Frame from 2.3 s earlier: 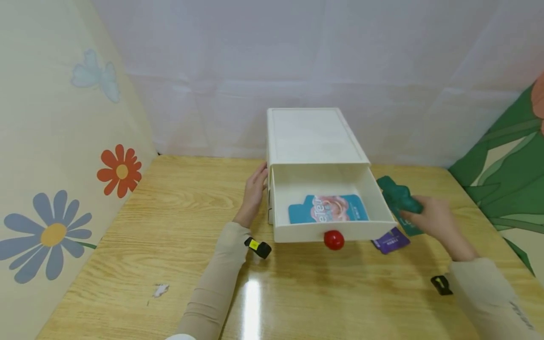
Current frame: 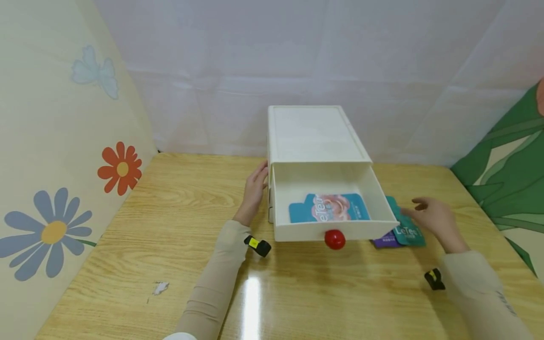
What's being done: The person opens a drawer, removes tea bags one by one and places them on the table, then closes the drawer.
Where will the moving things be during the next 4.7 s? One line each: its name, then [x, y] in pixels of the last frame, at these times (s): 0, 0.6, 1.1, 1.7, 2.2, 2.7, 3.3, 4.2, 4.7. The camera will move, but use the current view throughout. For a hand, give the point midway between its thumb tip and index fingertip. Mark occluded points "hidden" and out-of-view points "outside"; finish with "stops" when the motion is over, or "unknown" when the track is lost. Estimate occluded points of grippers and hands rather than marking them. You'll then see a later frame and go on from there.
blue tea packet with pink flower: [331, 209] [331, 209] [331, 209] [331, 209] [326, 208] [329, 208] [329, 203] [338, 189] [354, 177]
right hand: [419, 206] [418, 186] [387, 184] [358, 188] [336, 208] [341, 210] [344, 208] [356, 192] [375, 179]

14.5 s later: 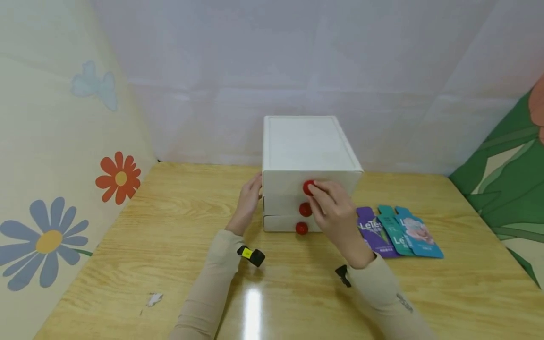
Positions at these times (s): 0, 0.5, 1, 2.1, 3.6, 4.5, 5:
white drawer with red knob: [305, 207] [305, 207] [306, 205] [306, 209] [309, 219] [311, 226] [311, 231]
right hand: [320, 190] [322, 208] [317, 209] [318, 214] [319, 229] [321, 239] [320, 246]

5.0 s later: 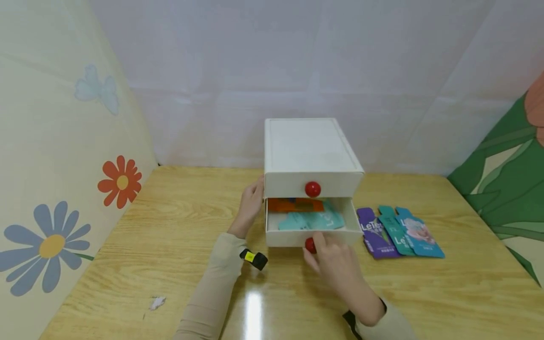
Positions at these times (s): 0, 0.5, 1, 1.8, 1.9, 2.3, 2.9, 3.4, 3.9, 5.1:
white drawer with red knob: [312, 232] [312, 239] [312, 245] [301, 250] stops
orange tea packet: [296, 205] [296, 205] [296, 205] [296, 205] [296, 205] [283, 211] [280, 211] [280, 209] [278, 207] [282, 219]
right hand: [322, 247] [322, 254] [320, 260] [323, 228] [320, 227] [316, 223] [314, 221] [314, 220] [309, 219] [304, 231]

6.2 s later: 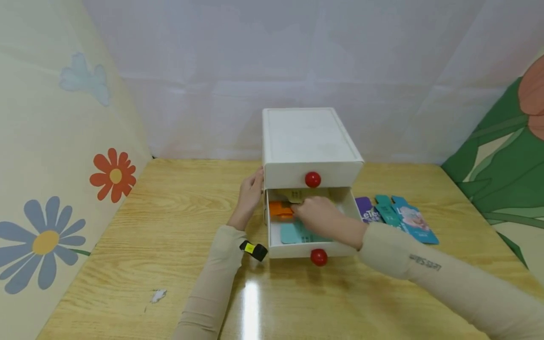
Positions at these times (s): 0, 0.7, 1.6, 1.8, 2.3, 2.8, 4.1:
orange tea packet: [286, 212] [292, 210] [295, 207] [305, 205] [348, 194] [396, 187] hidden
right hand: [309, 216] [310, 209] [316, 212] [325, 209] [372, 202] [418, 196] unknown

